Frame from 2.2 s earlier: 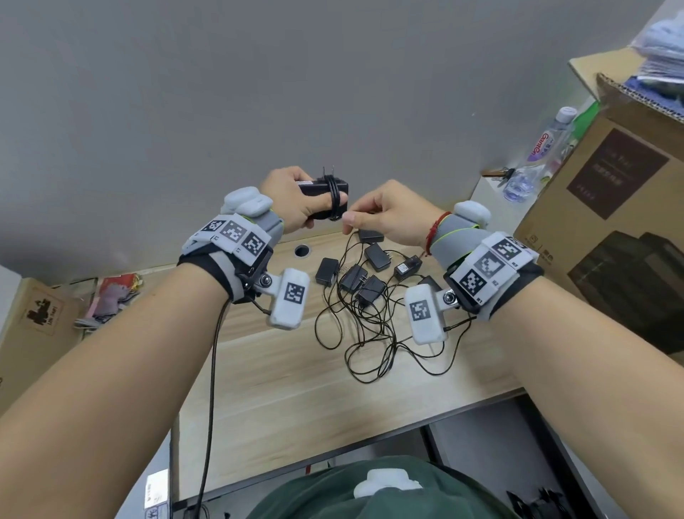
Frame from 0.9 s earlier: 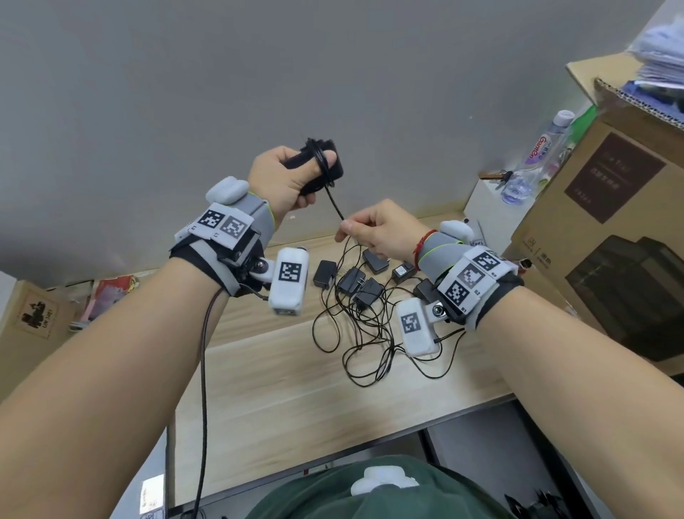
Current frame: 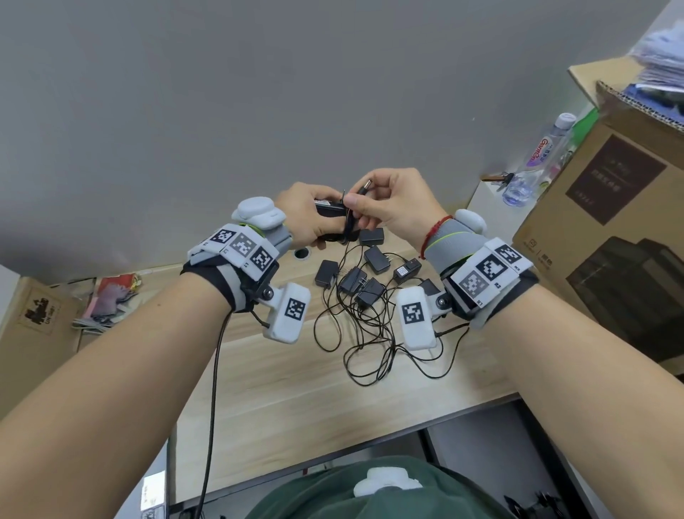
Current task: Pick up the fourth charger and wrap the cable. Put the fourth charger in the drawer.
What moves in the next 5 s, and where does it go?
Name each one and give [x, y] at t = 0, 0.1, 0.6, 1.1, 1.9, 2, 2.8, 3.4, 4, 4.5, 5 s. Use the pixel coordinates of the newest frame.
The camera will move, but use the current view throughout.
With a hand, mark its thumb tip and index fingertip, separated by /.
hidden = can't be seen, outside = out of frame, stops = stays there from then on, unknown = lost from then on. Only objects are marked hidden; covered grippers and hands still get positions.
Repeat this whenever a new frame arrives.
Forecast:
black charger with cable: [337, 217] [336, 216] [335, 197] [339, 195] [337, 197] [343, 201] [346, 213] [349, 212] [390, 238] [465, 317] [517, 440]
left hand: [350, 223]/[353, 207] [353, 217]/[347, 203] [332, 193]/[329, 185] [338, 199]/[339, 181] [332, 194]/[341, 190] [337, 198]/[342, 188] [380, 219]/[363, 214] [376, 221]/[346, 205] [382, 264]/[377, 225] [453, 334]/[449, 305] [489, 457]/[502, 432]
right hand: [345, 199]/[352, 200] [348, 195]/[352, 196] [339, 207]/[361, 193] [349, 189]/[364, 196] [348, 204]/[356, 171] [360, 196]/[363, 169] [372, 187]/[370, 186] [367, 189]/[354, 202] [393, 237]/[393, 228] [468, 321]/[474, 308] [524, 447]/[524, 430]

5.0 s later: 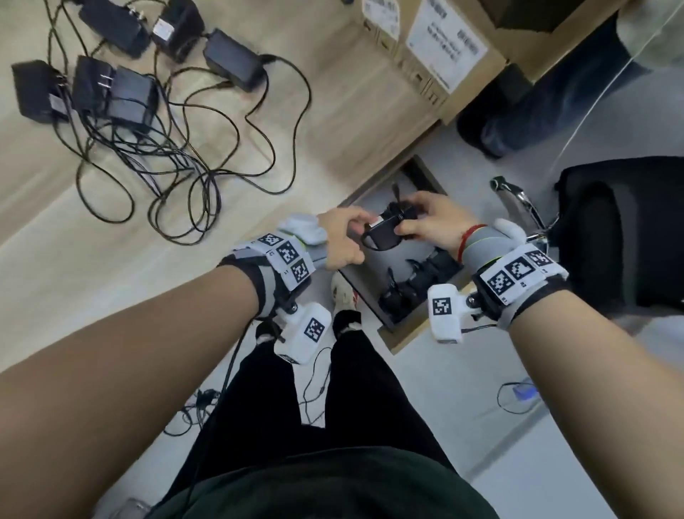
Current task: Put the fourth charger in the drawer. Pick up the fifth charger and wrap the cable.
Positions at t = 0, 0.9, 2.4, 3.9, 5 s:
black charger with cable: [389, 226] [378, 270] hidden hidden hidden
black charger with cable: [131, 98] [131, 98] [131, 98] outside hidden
left hand: [360, 259]/[373, 223] [375, 296]/[376, 286] [236, 192]/[240, 187] outside unknown
right hand: [397, 230]/[396, 210] [380, 273]/[383, 255] [273, 170]/[278, 178] outside unknown

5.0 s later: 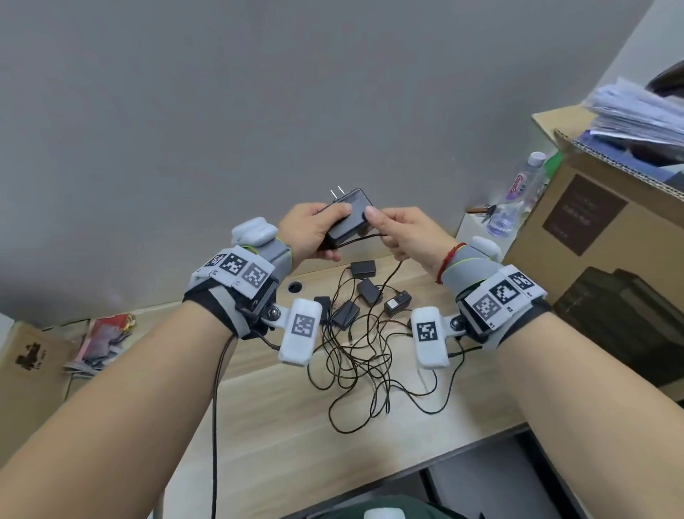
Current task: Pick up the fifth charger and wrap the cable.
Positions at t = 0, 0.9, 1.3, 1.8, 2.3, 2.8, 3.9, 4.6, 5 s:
black charger with cable: [347, 216] [345, 232] [340, 225] [335, 241] [357, 253] [334, 209] [356, 238] [328, 233] [348, 246]
left hand: [349, 203]/[347, 226] [359, 210]/[357, 223] [358, 209]/[349, 219] [354, 241]/[337, 238] [369, 262]/[357, 254] [352, 209]/[336, 208] [371, 249]/[354, 238] [346, 235]/[321, 231] [367, 257]/[342, 244]
right hand: [370, 205]/[361, 232] [358, 219]/[369, 241] [367, 226]/[359, 230] [363, 231]/[375, 235] [363, 218]/[375, 220] [347, 238]/[339, 255] [362, 201]/[367, 213] [341, 244]/[346, 251] [361, 214]/[367, 217]

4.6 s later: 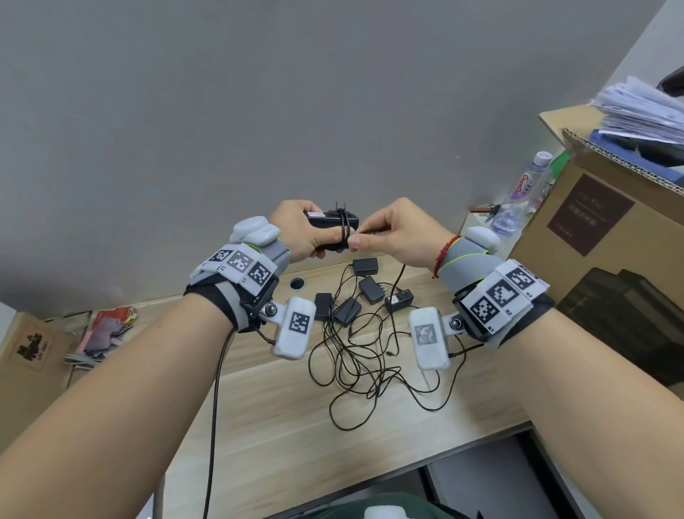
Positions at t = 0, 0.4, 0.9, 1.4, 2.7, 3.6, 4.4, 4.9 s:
black charger with cable: [333, 228] [353, 242] [354, 212] [338, 220] [333, 207] [342, 229] [349, 219] [351, 221]
left hand: [352, 231]/[326, 226] [372, 252]/[348, 240] [372, 214]/[347, 211] [357, 222]/[329, 217] [352, 202]/[327, 205] [358, 228]/[344, 218] [349, 218]/[343, 210] [345, 215]/[347, 214]
right hand: [347, 239]/[352, 247] [367, 209]/[373, 212] [365, 226]/[363, 242] [353, 236]/[359, 251] [356, 246]/[349, 256] [364, 210]/[358, 209] [354, 220]/[373, 223] [362, 211]/[366, 196]

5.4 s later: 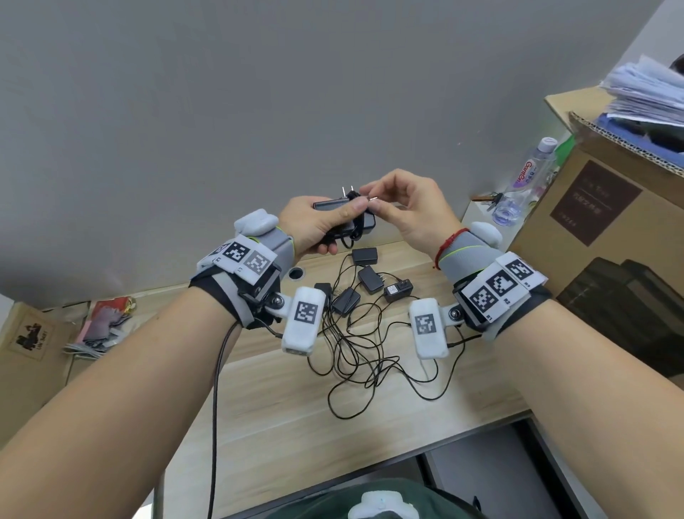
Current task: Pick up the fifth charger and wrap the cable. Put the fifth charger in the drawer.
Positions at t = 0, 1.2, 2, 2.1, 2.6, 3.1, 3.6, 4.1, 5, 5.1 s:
black charger with cable: [346, 217] [358, 242] [385, 256] [392, 267] [469, 378] [504, 483] [509, 507] [505, 516] hidden hidden
left hand: [367, 195]/[356, 216] [380, 264]/[372, 245] [391, 281]/[380, 250] [398, 292]/[387, 258] [461, 398]/[460, 368] [499, 507]/[497, 473] outside/[491, 498] outside/[486, 506] [485, 447]/[487, 443] [471, 424]/[474, 422]
right hand: [367, 204]/[372, 197] [369, 206]/[375, 215] [393, 249]/[386, 251] [399, 267]/[396, 258] [470, 388]/[476, 375] [509, 486]/[512, 478] [516, 506]/[524, 492] [511, 515]/[518, 499] [501, 443]/[494, 439] [492, 420]/[484, 416]

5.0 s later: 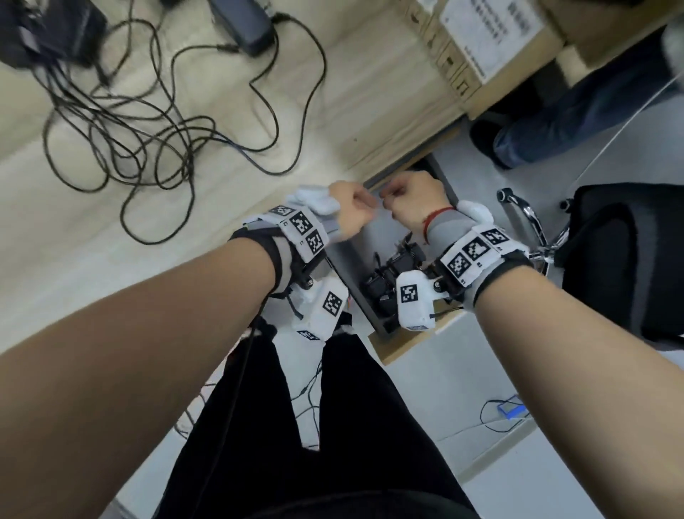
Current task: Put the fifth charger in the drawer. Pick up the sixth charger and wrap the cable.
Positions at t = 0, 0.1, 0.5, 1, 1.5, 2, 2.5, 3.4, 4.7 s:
black charger with cable: [242, 21] [242, 21] [242, 21] outside [153, 13] outside hidden hidden hidden
left hand: [365, 211]/[370, 204] [339, 189]/[345, 185] [158, 120]/[148, 118] [113, 146]/[96, 124] [37, 69]/[38, 67] unknown
right hand: [386, 200]/[378, 197] [368, 175]/[359, 172] [224, 84]/[214, 81] [211, 38]/outside [136, 42]/outside unknown

